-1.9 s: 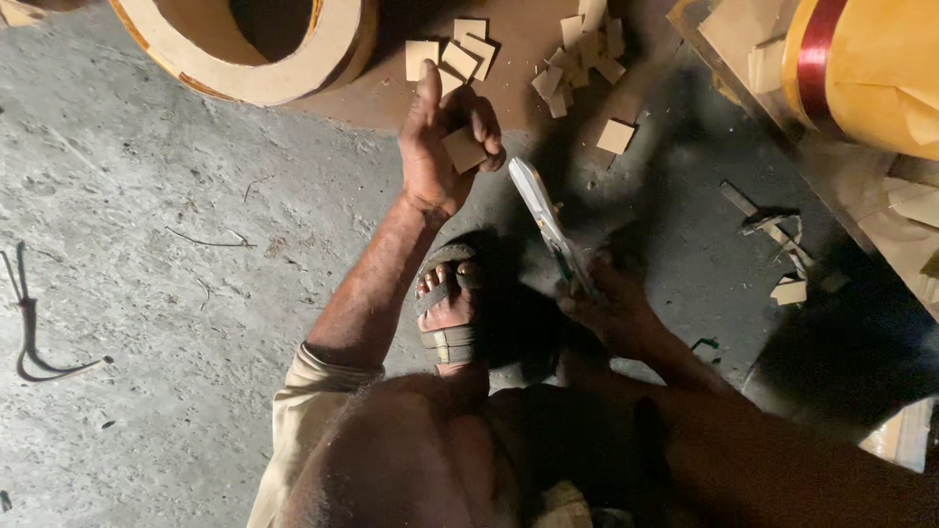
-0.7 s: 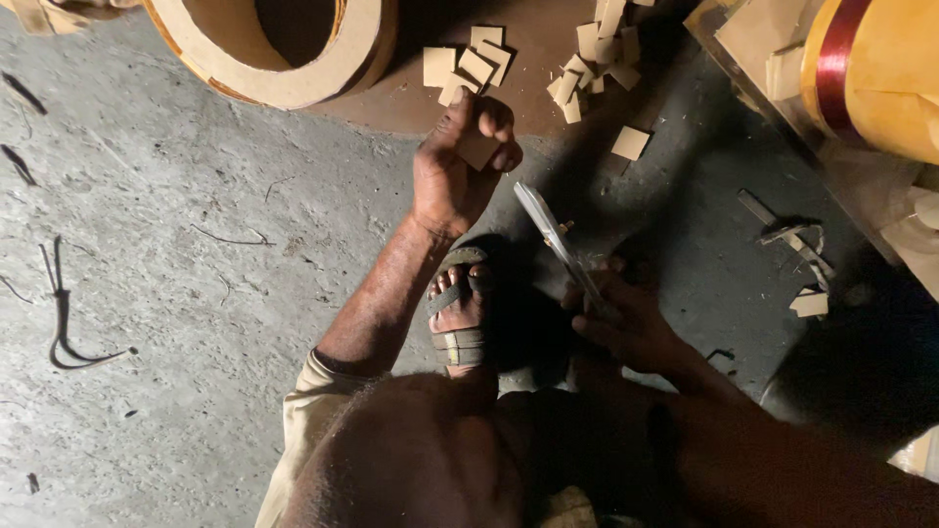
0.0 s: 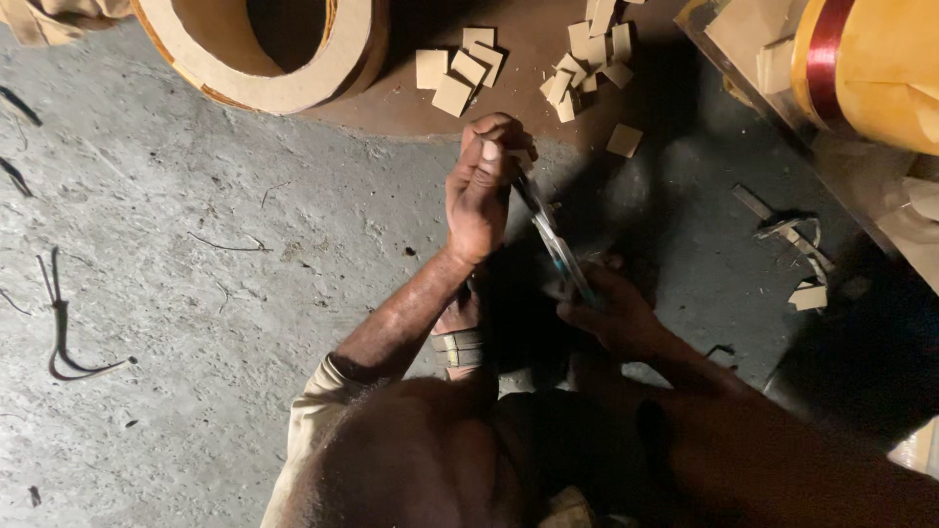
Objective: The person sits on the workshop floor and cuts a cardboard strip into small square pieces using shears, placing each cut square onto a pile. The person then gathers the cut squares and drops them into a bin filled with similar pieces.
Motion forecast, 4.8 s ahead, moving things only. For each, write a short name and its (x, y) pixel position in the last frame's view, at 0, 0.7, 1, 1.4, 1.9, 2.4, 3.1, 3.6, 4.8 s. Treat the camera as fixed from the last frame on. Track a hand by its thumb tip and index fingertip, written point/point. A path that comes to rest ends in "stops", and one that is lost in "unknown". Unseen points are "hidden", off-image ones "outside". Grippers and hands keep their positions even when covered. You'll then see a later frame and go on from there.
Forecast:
teal-handled metal shears: (552, 239) (545, 234) (563, 244) (567, 250) (562, 249) (556, 236) (533, 207) (506, 41) (643, 129)
cardboard square: (508, 155) (512, 188) (539, 200) (547, 206) (539, 204) hidden hidden hidden hidden
left hand: (481, 143)/(515, 124) (443, 89)/(541, 119) (485, 108)/(574, 150) (504, 109)/(586, 158) (492, 117)/(577, 153) (500, 113)/(549, 144) (437, 102)/(501, 120) (394, 135)/(391, 143) (565, 104)/(555, 19)
right hand: (563, 309)/(559, 292) (576, 325)/(566, 288) (586, 337)/(576, 297) (592, 336)/(583, 256) (578, 330)/(570, 254) (544, 319)/(547, 264) (522, 280)/(534, 282) (457, 150)/(454, 141) (554, 319)/(560, 304)

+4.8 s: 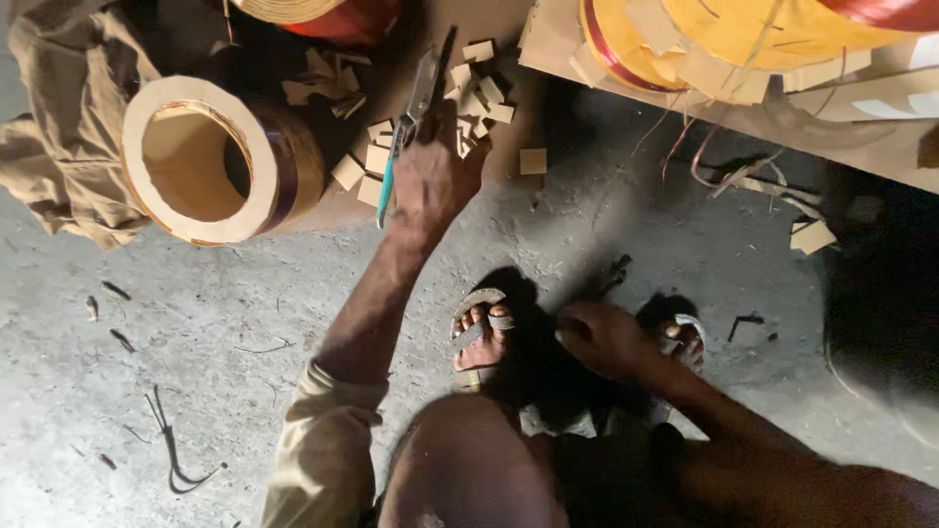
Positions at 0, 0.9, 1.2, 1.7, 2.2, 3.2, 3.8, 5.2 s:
small stack of cardboard pieces: hidden hidden hidden (431, 75) (564, 276) (596, 268) (610, 269) (596, 301)
left hand: (489, 149)/(452, 92) (476, 87)/(465, 43) (457, 92)/(450, 78) (446, 79)/(442, 62) (554, 248)/(552, 234) (580, 232)/(626, 248) (589, 244)/(615, 244) (591, 252)/(595, 251)
right hand: (562, 338)/(567, 323) (545, 347)/(546, 336) (543, 341)/(545, 329) (531, 338)/(535, 326) (563, 292)/(584, 237) (604, 290)/(615, 270) (644, 270)/(641, 257) (579, 320)/(598, 302)

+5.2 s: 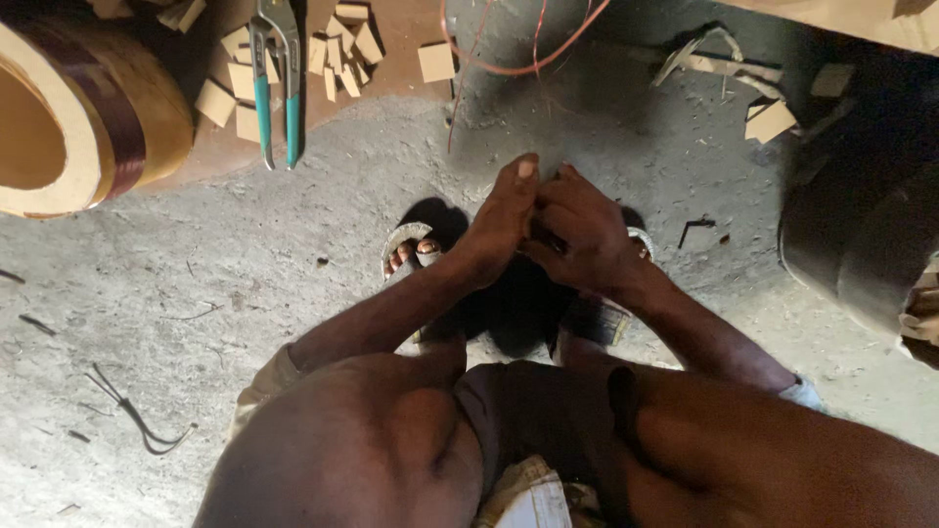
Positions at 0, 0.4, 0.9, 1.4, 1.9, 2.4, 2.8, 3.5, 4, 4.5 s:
small stack of cardboard pieces: (534, 223) (527, 225) (552, 233) (555, 235) (555, 238) (549, 194) (612, 121) (741, 40) outside outside
left hand: (524, 168)/(536, 164) (527, 168)/(544, 164) (556, 255)/(568, 157) (556, 254)/(575, 169) (553, 257)/(559, 166) (553, 202)/(566, 132) (603, 113)/(599, 77) (591, 90)/(597, 62) (549, 96)/(563, 98) (553, 108)/(563, 106)
right hand: (514, 247)/(532, 226) (522, 247)/(534, 231) (537, 256)/(569, 249) (545, 261)/(568, 250) (544, 260)/(575, 259) (554, 227)/(568, 202) (614, 155)/(667, 124) (743, 67)/(726, 64) outside outside

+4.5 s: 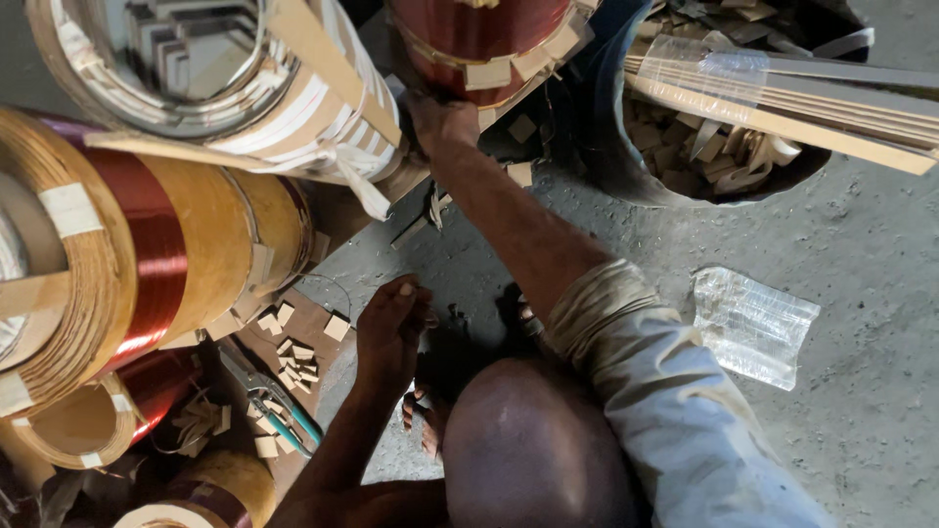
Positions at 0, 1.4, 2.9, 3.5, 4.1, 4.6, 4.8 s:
left hand: (404, 292)/(414, 281) (403, 307)/(412, 303) (305, 316)/(295, 324) (312, 298)/(305, 291) (299, 305)/(277, 305) (283, 303)/(277, 277) (307, 305)/(288, 282)
right hand: (413, 84)/(411, 99) (416, 160)/(418, 117) (507, 304)/(490, 286) (644, 251)/(630, 232) (616, 264)/(602, 243) (627, 280)/(610, 261) (609, 281)/(586, 261)

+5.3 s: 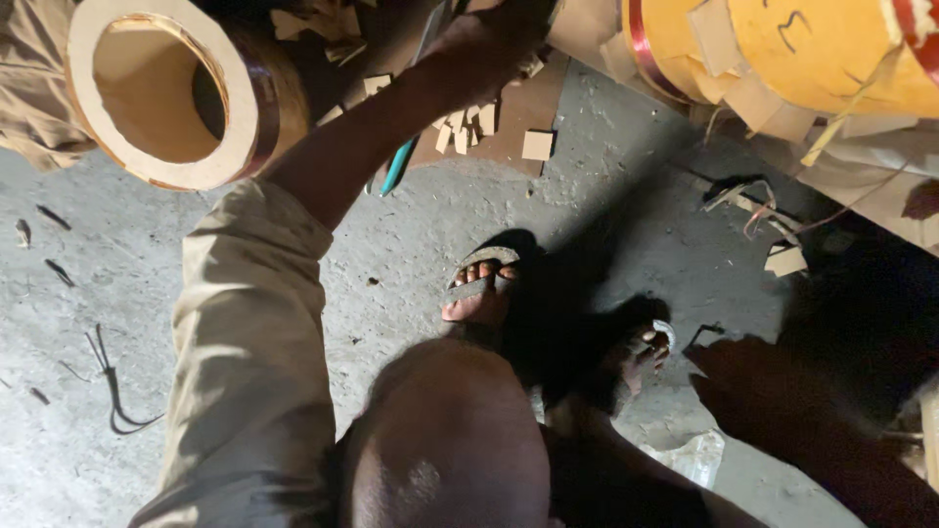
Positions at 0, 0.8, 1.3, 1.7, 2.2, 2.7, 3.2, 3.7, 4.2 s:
small stack of cardboard pieces: hidden (465, 6) (426, 136) (428, 146) (448, 152) (502, 159) (506, 165) (495, 170) (517, 196)
left hand: (515, 67)/(535, 47) (481, 33)/(466, 6) (424, 123)/(428, 109) (429, 145)/(431, 131) (446, 150)/(446, 133) (491, 162)/(494, 148) (497, 166)/(498, 153) (482, 175)/(500, 169) (498, 190)/(516, 186)
right hand: (691, 384)/(680, 350) (488, 117)/(482, 78) (526, 112)/(522, 76) (497, 116)/(499, 78) (503, 89)/(480, 66) (505, 161)/(524, 159) (510, 179)/(518, 168) (503, 204)/(503, 182) (508, 213)/(541, 178)

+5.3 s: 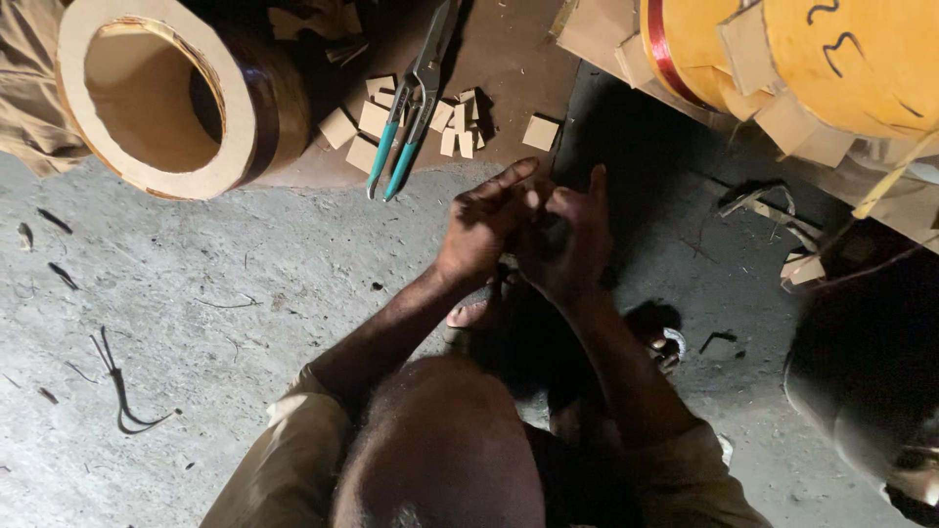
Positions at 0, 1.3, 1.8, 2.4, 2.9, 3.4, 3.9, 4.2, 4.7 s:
small stack of cardboard pieces: (534, 199) (585, 273) (585, 252) (593, 236) (617, 240) (778, 72) (792, 21) (785, 19) hidden
left hand: (532, 198)/(535, 164) (589, 294)/(624, 235) (584, 257)/(602, 212) (575, 223)/(584, 202) (602, 227)/(614, 206) (545, 224)/(550, 225) (544, 226)/(547, 227) (554, 228)/(560, 226) (545, 230)/(554, 225)
right hand: (518, 211)/(545, 195) (569, 295)/(623, 240) (567, 277)/(621, 224) (584, 259)/(620, 250) (622, 262)/(650, 255) (766, 109)/(745, 110) (786, 46)/(781, 46) (782, 49)/(771, 52) (778, 48)/(757, 60)

